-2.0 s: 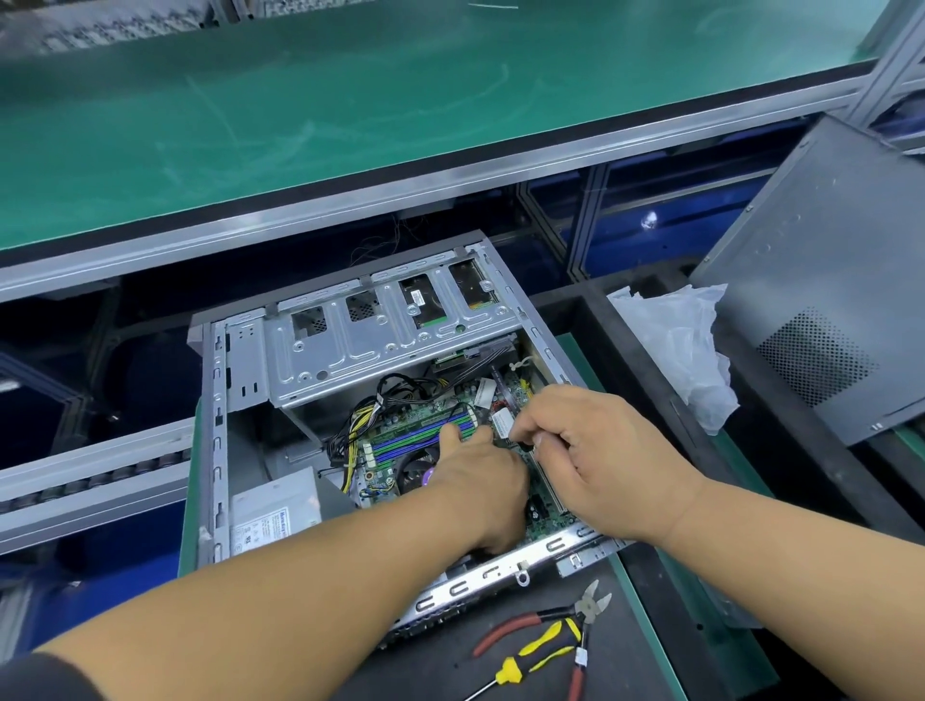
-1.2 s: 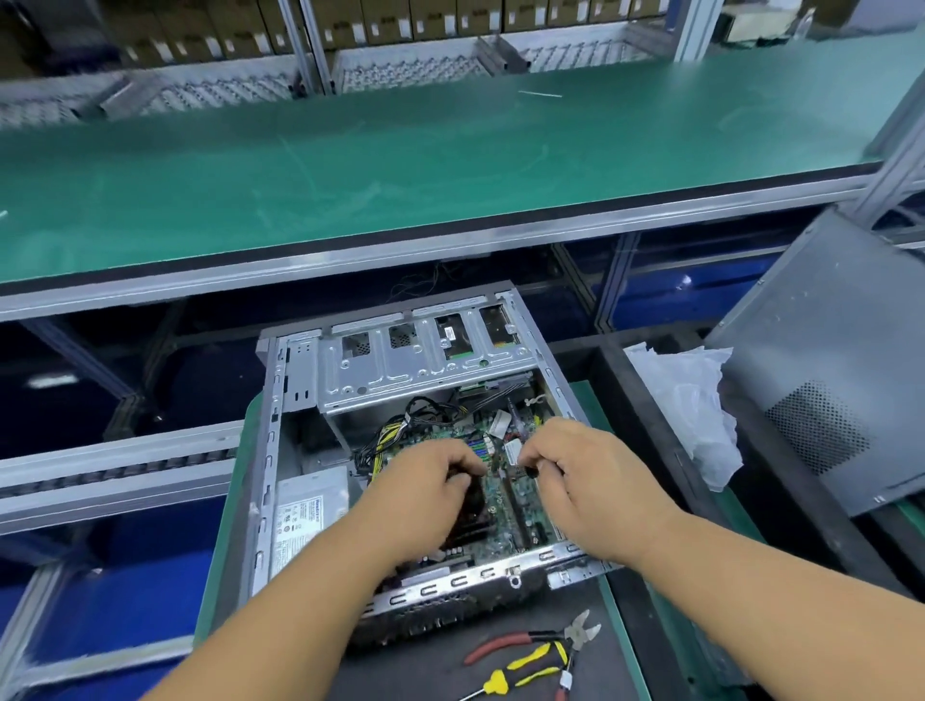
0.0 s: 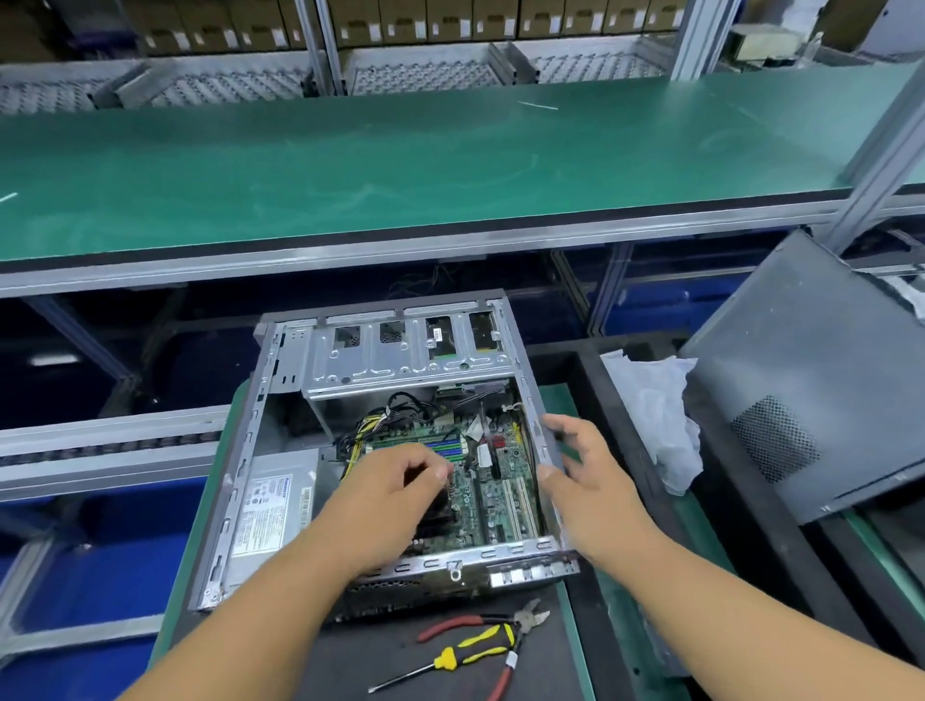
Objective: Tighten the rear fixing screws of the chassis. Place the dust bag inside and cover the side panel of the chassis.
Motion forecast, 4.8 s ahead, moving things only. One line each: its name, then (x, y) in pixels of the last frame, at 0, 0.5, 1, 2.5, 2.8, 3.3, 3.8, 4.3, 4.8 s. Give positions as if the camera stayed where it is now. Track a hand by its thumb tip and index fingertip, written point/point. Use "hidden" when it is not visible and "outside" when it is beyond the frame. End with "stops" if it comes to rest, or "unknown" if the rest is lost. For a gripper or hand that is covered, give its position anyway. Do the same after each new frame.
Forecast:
translucent white dust bag: (658, 415) (658, 415) (658, 415) (650, 396) (656, 339) (474, 390) (438, 436) (405, 421) (446, 467)
left hand: (440, 465)/(450, 471) (457, 453)/(477, 440) (407, 443)/(429, 420) (626, 391)/(641, 366) (583, 347)/(567, 326) (431, 471)/(422, 393) (374, 492)/(352, 502) (342, 436)/(346, 421) (349, 497)/(362, 435)
right hand: (543, 469)/(540, 420) (608, 447)/(596, 431) (569, 440)/(550, 426) (660, 428)/(673, 394) (748, 341)/(728, 322) (549, 400)/(533, 408) (506, 452)/(566, 486) (460, 491)/(478, 393) (512, 475)/(522, 378)

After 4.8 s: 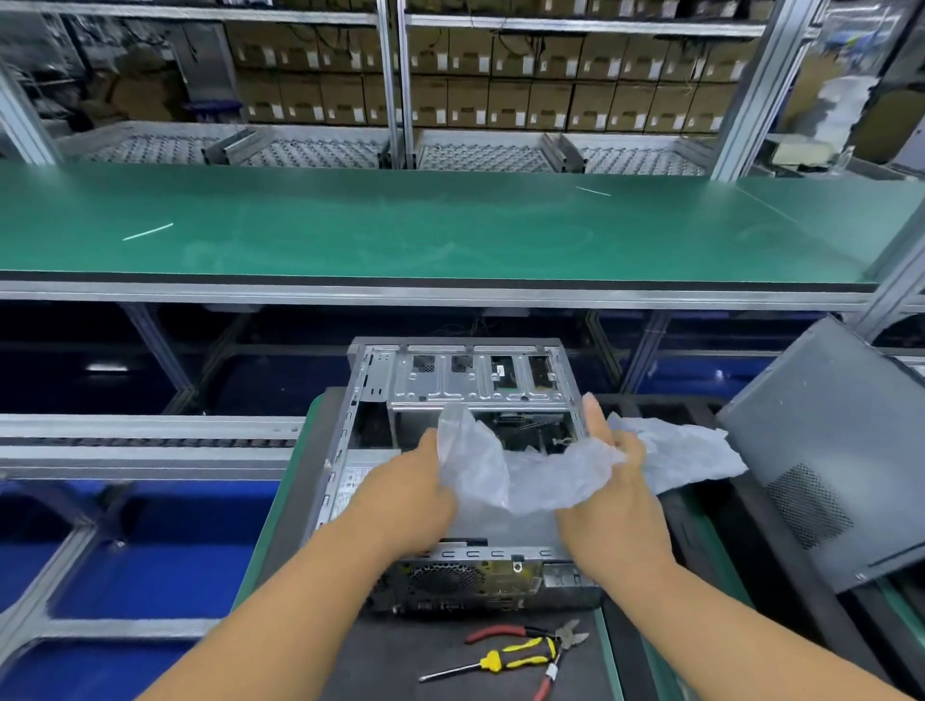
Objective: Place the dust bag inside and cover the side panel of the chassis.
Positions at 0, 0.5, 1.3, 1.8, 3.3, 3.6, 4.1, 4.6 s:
translucent white dust bag: (513, 477) (480, 484) (525, 497) (505, 503) (482, 503) hidden hidden hidden
translucent white dust bag: (679, 451) (679, 451) (679, 451) (666, 452) (512, 393) (507, 459) (509, 467) (493, 487)
left hand: (434, 489)/(446, 440) (424, 481)/(431, 438) (523, 503)/(522, 455) (508, 523)/(555, 486) (456, 428)/(472, 420) (484, 474)/(463, 491) (437, 516)/(496, 448) (444, 506)/(471, 461)
right hand: (571, 489)/(587, 406) (511, 517)/(493, 488) (654, 452)/(642, 427) (638, 477)/(622, 454) (566, 354)/(662, 290) (567, 469)/(577, 419) (524, 509)/(492, 459) (484, 544)/(500, 460)

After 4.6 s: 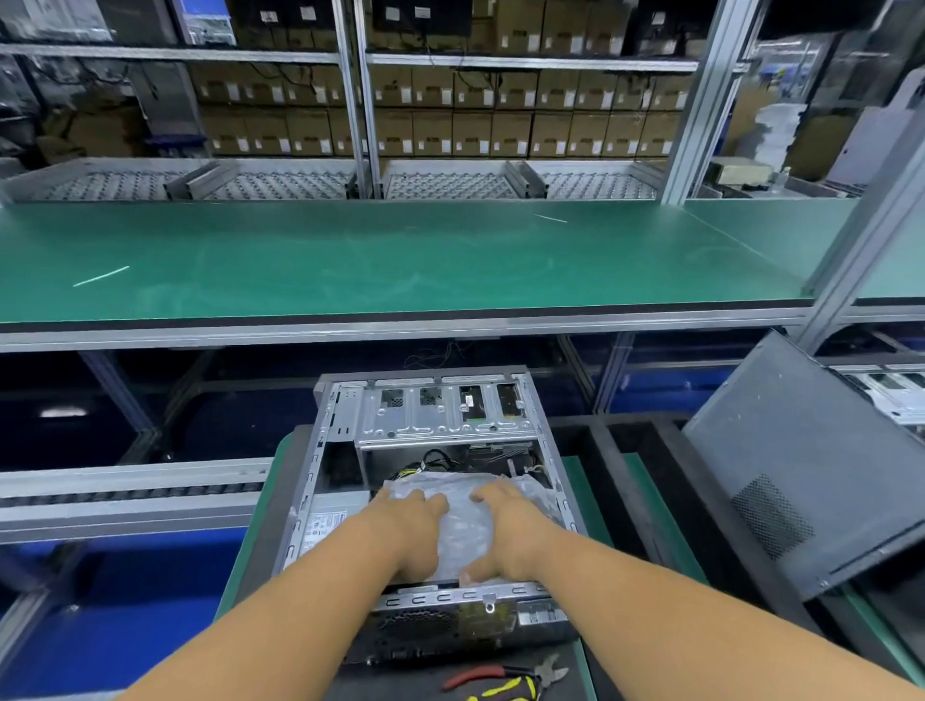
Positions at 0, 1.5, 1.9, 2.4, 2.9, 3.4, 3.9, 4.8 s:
translucent white dust bag: (465, 520) (413, 519) (413, 519) hidden hidden hidden hidden hidden
gray vented side panel: (807, 463) (814, 384) (609, 386) (433, 477) (439, 493) (439, 492) (441, 504) (449, 498)
left hand: (414, 548)/(441, 496) (851, 395)/(830, 359) (635, 379)/(584, 261) (262, 475)/(303, 495) (344, 517)/(305, 479) (380, 518)/(330, 471) (442, 638)/(384, 498) (490, 620)/(454, 493)
right hand: (456, 584)/(470, 494) (892, 487)/(895, 427) (664, 482)/(644, 471) (555, 439)/(534, 417) (532, 458)/(554, 424) (498, 463)/(519, 418) (461, 427)/(494, 380) (442, 396)/(477, 369)

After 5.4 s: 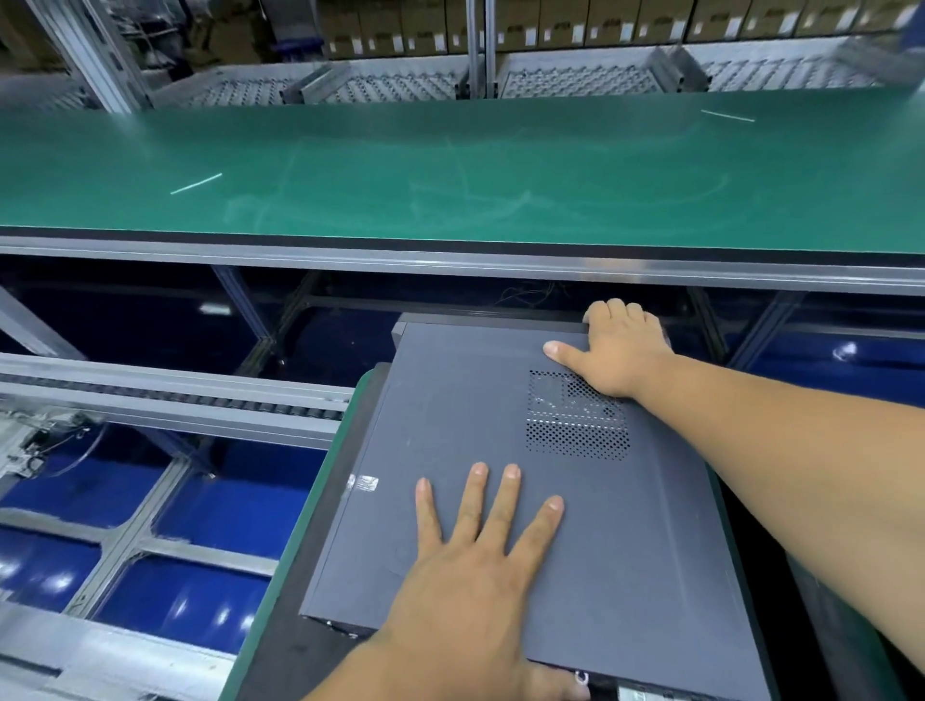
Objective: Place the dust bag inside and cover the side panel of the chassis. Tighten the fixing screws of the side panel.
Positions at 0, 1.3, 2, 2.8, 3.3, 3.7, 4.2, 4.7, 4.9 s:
left hand: (594, 686)/(559, 492) outside outside outside outside outside outside outside outside
right hand: (547, 345)/(592, 326) outside outside outside outside outside outside outside outside

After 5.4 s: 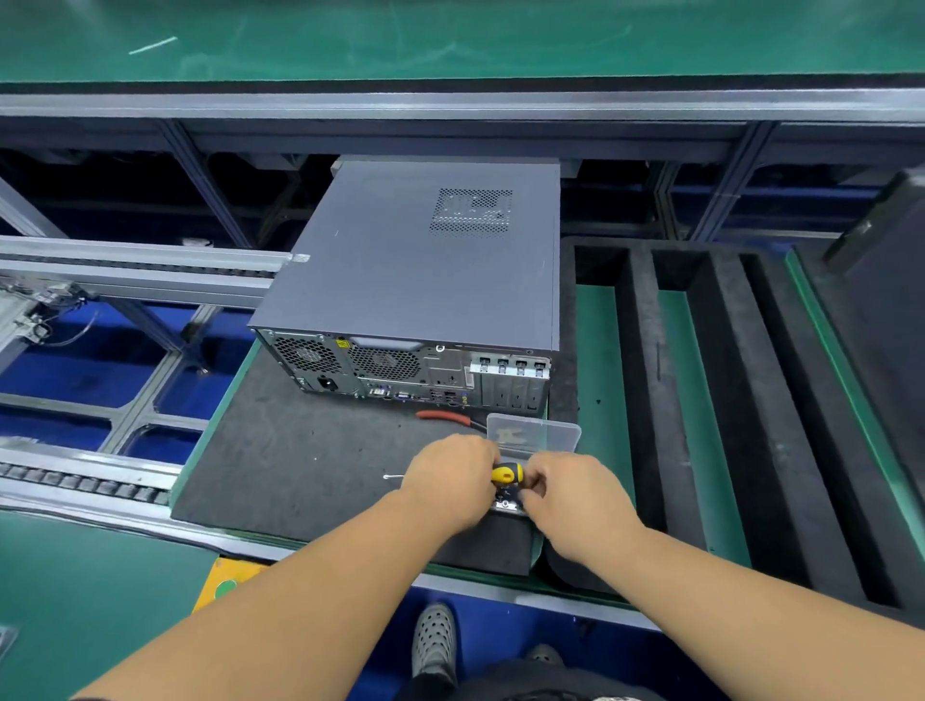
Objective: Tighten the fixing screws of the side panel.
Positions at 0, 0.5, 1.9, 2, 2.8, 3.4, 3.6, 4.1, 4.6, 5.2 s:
yellow and black screwdriver: (503, 474) (457, 440) (491, 466) (493, 464) (503, 464) (512, 465) (496, 438) (433, 446) (389, 433) (449, 439)
small clear plastic screw box: (523, 470) (523, 464) (523, 464) (523, 464) (523, 464) (523, 464) (523, 464) (514, 468) (508, 476) (583, 458)
left hand: (480, 478)/(488, 473) (472, 447)/(469, 452) (478, 477)/(477, 478) (476, 479)/(476, 479) (490, 472)/(493, 470) (484, 471)/(497, 465) (507, 438)/(498, 450) (467, 410)/(462, 416) (422, 414)/(433, 417) (487, 419)/(495, 426)
right hand: (525, 489)/(531, 494) (498, 492)/(508, 492) (498, 494)/(500, 490) (495, 493)/(498, 489) (547, 495)/(553, 503) (540, 488)/(542, 493) (530, 472)/(526, 464) (545, 415)/(535, 399) (513, 514)/(533, 496) (593, 477)/(583, 461)

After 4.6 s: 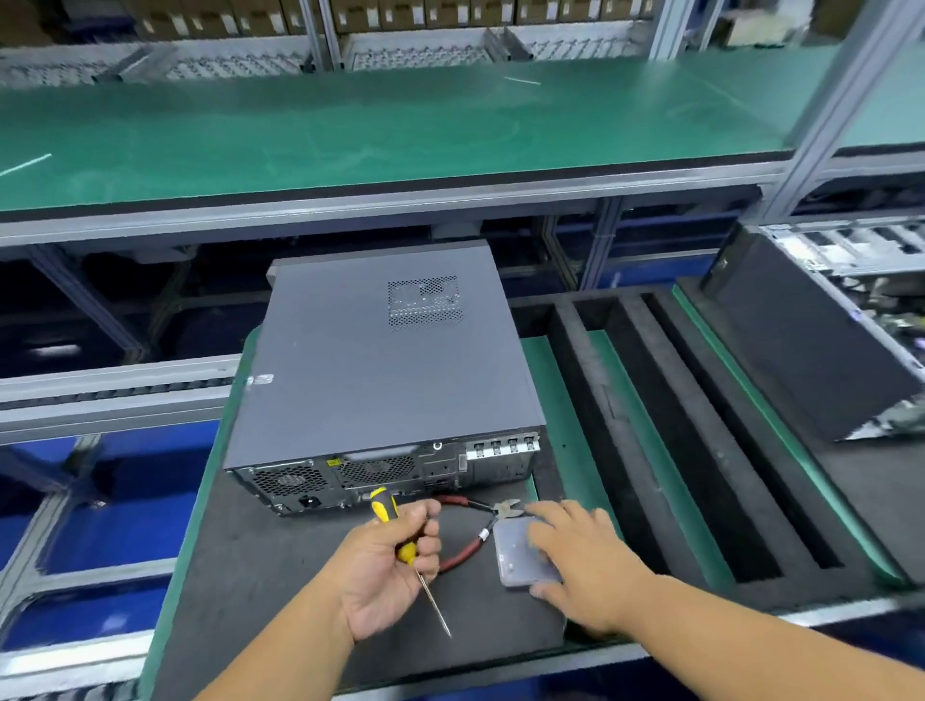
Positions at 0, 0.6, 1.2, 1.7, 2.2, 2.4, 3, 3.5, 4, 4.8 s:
yellow and black screwdriver: (403, 546) (463, 534) (482, 537) (513, 500) (572, 514) (581, 515) (570, 528) (562, 524) (557, 522) (544, 518)
small clear plastic screw box: (522, 552) (587, 516) hidden hidden hidden hidden (585, 513) stops
small silver screw: hidden hidden hidden (424, 457) (504, 451) (511, 449) (521, 451) (526, 446) (522, 437) (521, 438)
left hand: (431, 516)/(442, 516) (493, 503)/(503, 508) (480, 530)/(495, 537) (443, 480)/(445, 485) (502, 445)/(503, 451) (511, 435)/(510, 448) (526, 442)/(536, 448) (523, 452)/(538, 445) (527, 455)/(542, 456) (544, 451)/(536, 468)
right hand: (532, 587)/(546, 563) (596, 529)/(584, 518) (501, 469)/(506, 498) (535, 506)/(528, 510) (592, 535)/(576, 519) (605, 537)/(585, 524) (588, 551)/(575, 530) (573, 542)/(566, 526) (581, 534)/(550, 518) (533, 518)/(536, 544)

